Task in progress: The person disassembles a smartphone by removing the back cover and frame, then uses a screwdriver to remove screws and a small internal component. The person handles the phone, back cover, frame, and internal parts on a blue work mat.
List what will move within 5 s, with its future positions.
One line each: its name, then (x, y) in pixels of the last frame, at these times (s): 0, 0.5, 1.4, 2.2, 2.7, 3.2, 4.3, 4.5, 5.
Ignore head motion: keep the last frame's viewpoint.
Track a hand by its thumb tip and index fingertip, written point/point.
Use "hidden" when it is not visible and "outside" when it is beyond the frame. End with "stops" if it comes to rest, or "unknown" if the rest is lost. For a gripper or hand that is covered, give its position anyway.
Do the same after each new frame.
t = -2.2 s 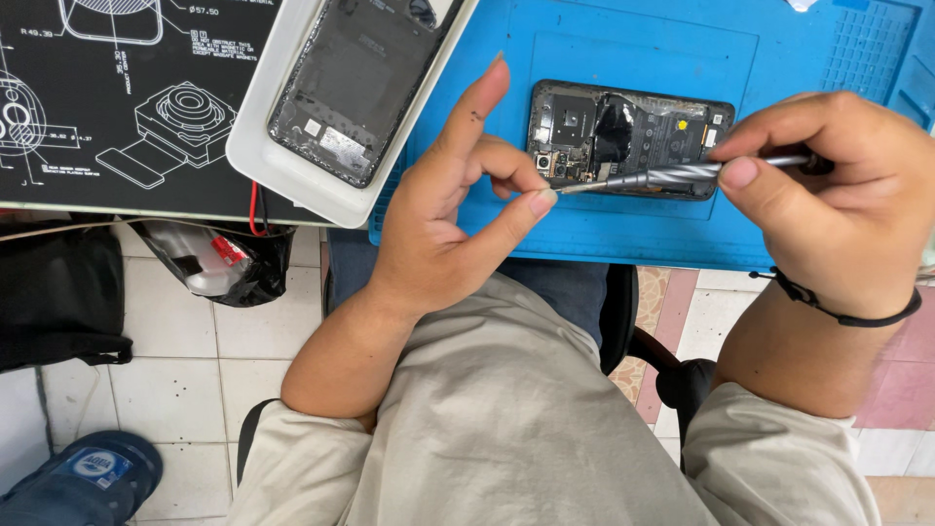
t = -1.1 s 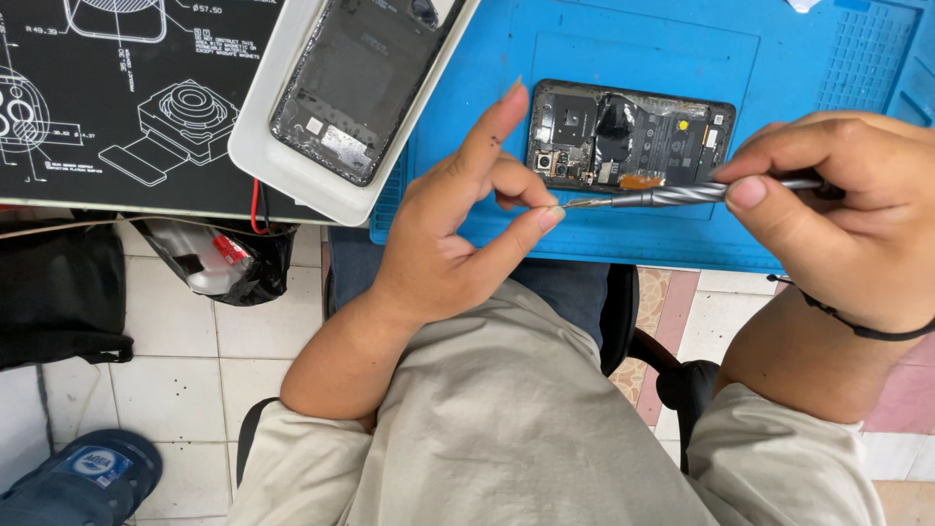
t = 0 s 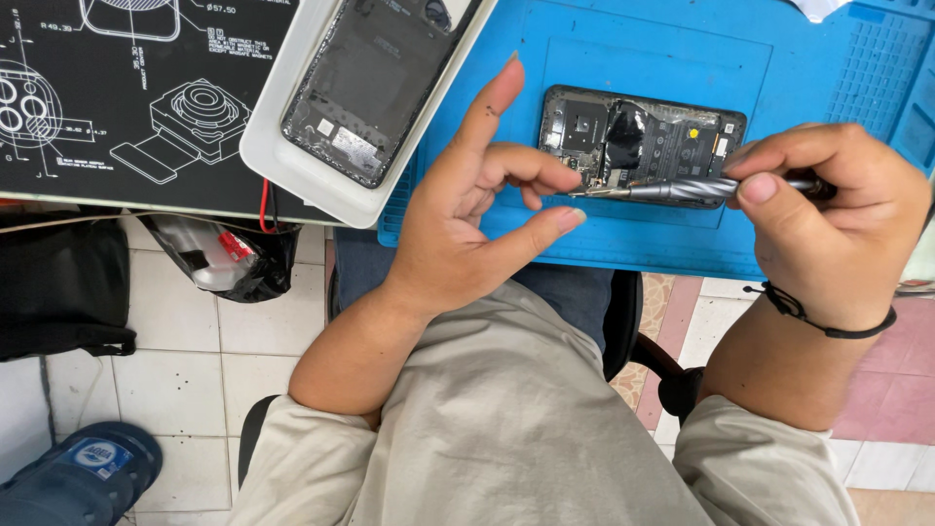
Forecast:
silver precision screwdriver: (698, 190) (712, 235) (642, 263) (650, 237) (709, 154) (682, 140) (577, 136) hidden hidden
left hand: (572, 219)/(506, 78) (547, 249)/(458, 78) (515, 255)/(384, 38) (537, 261)/(388, 38) (569, 234)/(511, 60) (568, 225)/(516, 66) (571, 219)/(515, 65) (565, 231)/(512, 76) (573, 231)/(519, 71)
right hand: (754, 174)/(759, 177) (780, 235)/(768, 232) (698, 272)/(705, 252) (711, 258)/(719, 235) (705, 151)/(741, 130) (670, 128)/(703, 115) (638, 189)/(630, 170) (633, 199)/(626, 176) (633, 174)/(647, 151)

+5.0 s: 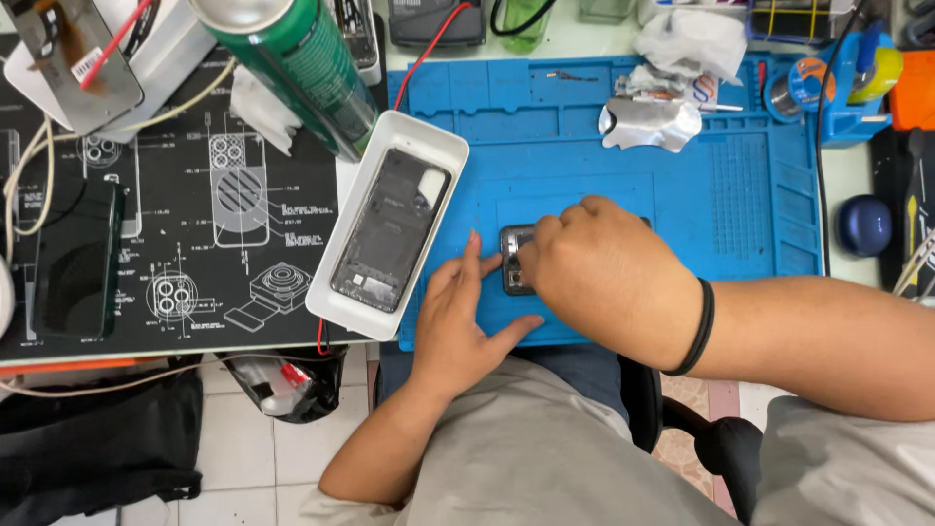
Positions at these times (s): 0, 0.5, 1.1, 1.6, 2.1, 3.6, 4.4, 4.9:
black phone back cover: (390, 229) (390, 229) (390, 229) (390, 229) (390, 229) (390, 229) (401, 257) (408, 264)
left hand: (537, 323)/(468, 231) (539, 316)/(498, 248) (535, 321)/(486, 242) (526, 309)/(485, 222) (487, 293)/(478, 224) (518, 277)/(487, 216) (519, 270)/(500, 239) (520, 271)/(500, 237)
right hand: (550, 275)/(556, 260) (535, 273)/(533, 255) (530, 277)/(535, 263) (531, 292)/(533, 277) (534, 289)/(539, 272) (720, 253)/(720, 234) (407, 248)/(421, 221) (437, 251)/(436, 226)

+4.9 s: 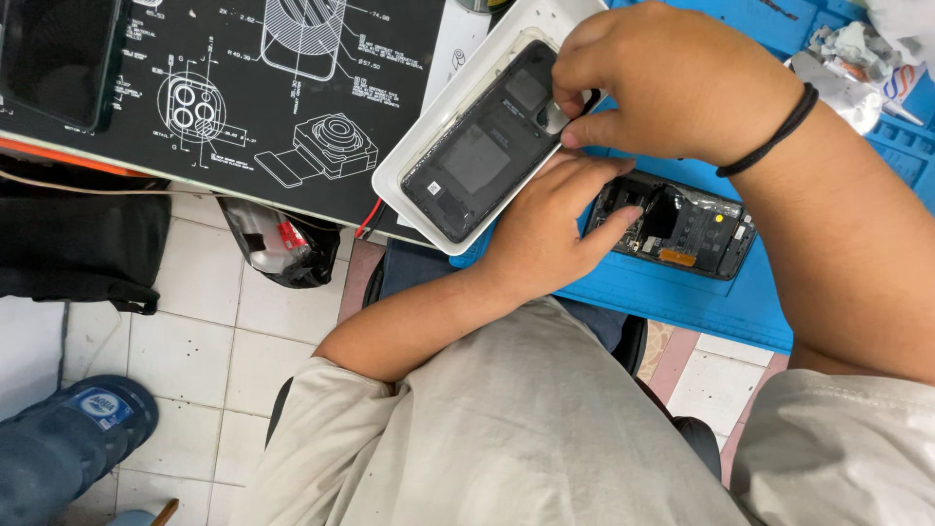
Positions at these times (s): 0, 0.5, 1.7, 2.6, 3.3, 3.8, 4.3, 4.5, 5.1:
black phone back cover: (488, 143) (481, 134) (411, 84) (326, 110) stops
small black camera lens cover: hidden hidden (519, 108) (530, 102) (706, 51) (682, 74) stops
clear plastic phone case: hidden (489, 130) (489, 130) (489, 130) (489, 130) (489, 130) (500, 125) (488, 126) (557, 95)
left hand: (632, 212)/(630, 161) (631, 211)/(629, 163) (632, 214)/(627, 175) (642, 219)/(637, 176) (643, 222)/(642, 174) (640, 220)/(637, 175) stops
right hand: (547, 147)/(562, 112) (554, 148)/(565, 103) (541, 73)/(529, 41) (537, 131)/(531, 56) (722, 82)/(742, 74) (691, 95)/(697, 85) (586, 78)/(587, 57) (577, 59)/(571, 43) (701, 39)/(680, 25)

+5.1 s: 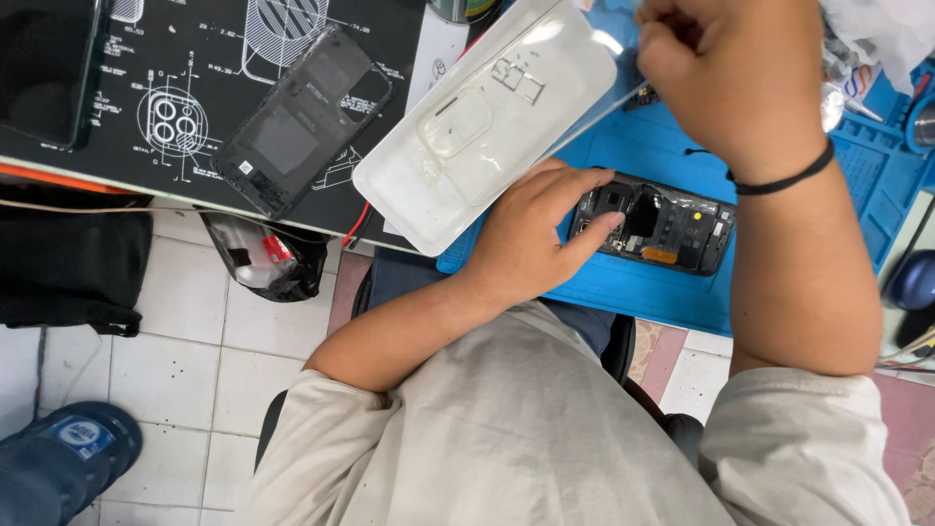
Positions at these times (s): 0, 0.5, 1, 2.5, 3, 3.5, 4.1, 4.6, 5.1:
silver precision screwdriver: (809, 221) (809, 221) (809, 221) (630, 47) (716, 179) (688, 214) (696, 213) (726, 222) (750, 240)
clear plastic phone case: (533, 95) (741, 52) (690, 42) (691, 40) (691, 40) (691, 40) (691, 40) hidden hidden
left hand: (614, 219)/(609, 174) (617, 220)/(611, 173) (615, 217)/(610, 173) (615, 217)/(611, 173) (606, 216)/(606, 183) (603, 233)/(614, 192) (606, 231)/(617, 187) (613, 226)/(608, 205) (620, 238)/(620, 220)
right hand: (666, 40)/(647, 26) (857, 73)/(840, 71) (778, 63)/(786, 48) (628, 70)/(633, 60) (730, 183)/(719, 186) (698, 207)/(689, 207) (691, 200)/(683, 200) (714, 219)/(704, 226) (718, 241)/(716, 230)

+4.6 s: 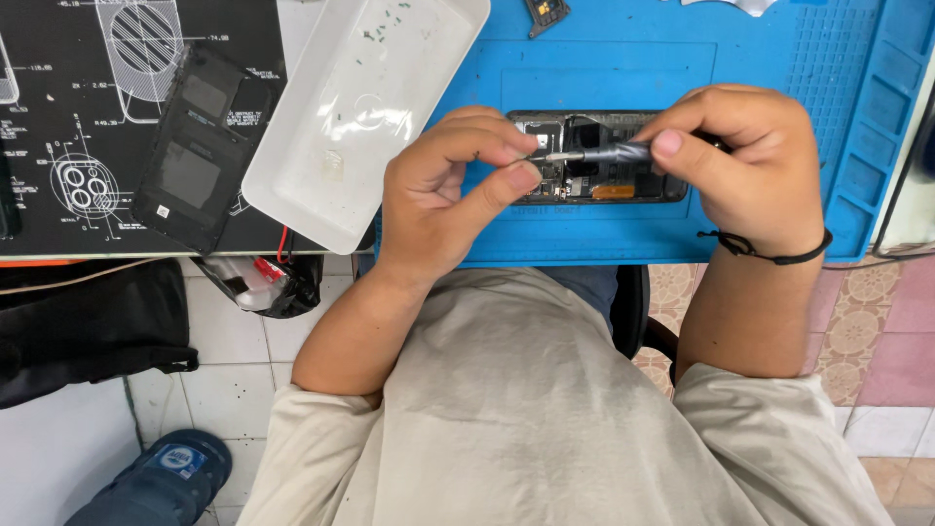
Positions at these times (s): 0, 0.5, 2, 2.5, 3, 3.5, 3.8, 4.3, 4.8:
silver precision screwdriver: (622, 153) (630, 171) hidden hidden hidden hidden hidden hidden (778, 102)
left hand: (528, 182)/(510, 162) (532, 196)/(521, 178) (513, 206)/(456, 105) (518, 206)/(463, 108) (517, 208)/(468, 112) stops
right hand: (655, 139)/(648, 149) (653, 167)/(654, 153) (587, 210)/(581, 202) (562, 221)/(605, 211) (580, 204)/(581, 209) (600, 203)/(608, 210) (556, 224)/(604, 205) (547, 229)/(596, 213) (814, 135)/(812, 105)

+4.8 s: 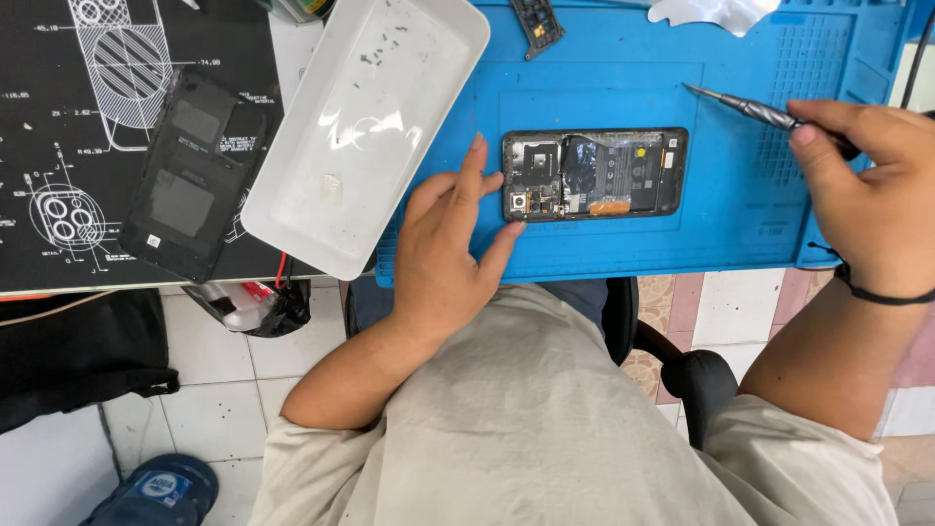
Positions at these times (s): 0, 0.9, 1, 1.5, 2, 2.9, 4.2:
silver precision screwdriver: (771, 115) (734, 166) (729, 172) stops
small black camera lens cover: (538, 25) (607, 45) (658, 86) (765, 164) (709, 219) (717, 210) (682, 271)
left hand: (518, 226)/(476, 134) (529, 231)/(476, 135) (527, 233)/(470, 136) (524, 231)/(491, 153) (604, 255)/(482, 58) (645, 249)/(583, 67) (670, 283)/(436, 46)
right hand: (806, 146)/(803, 117) (619, 79)/(640, 15) (674, 107)/(729, 50) (765, 196)/(915, 117) (712, 243)/(841, 180) (775, 227)/(666, 191) (721, 285)/(651, 258)

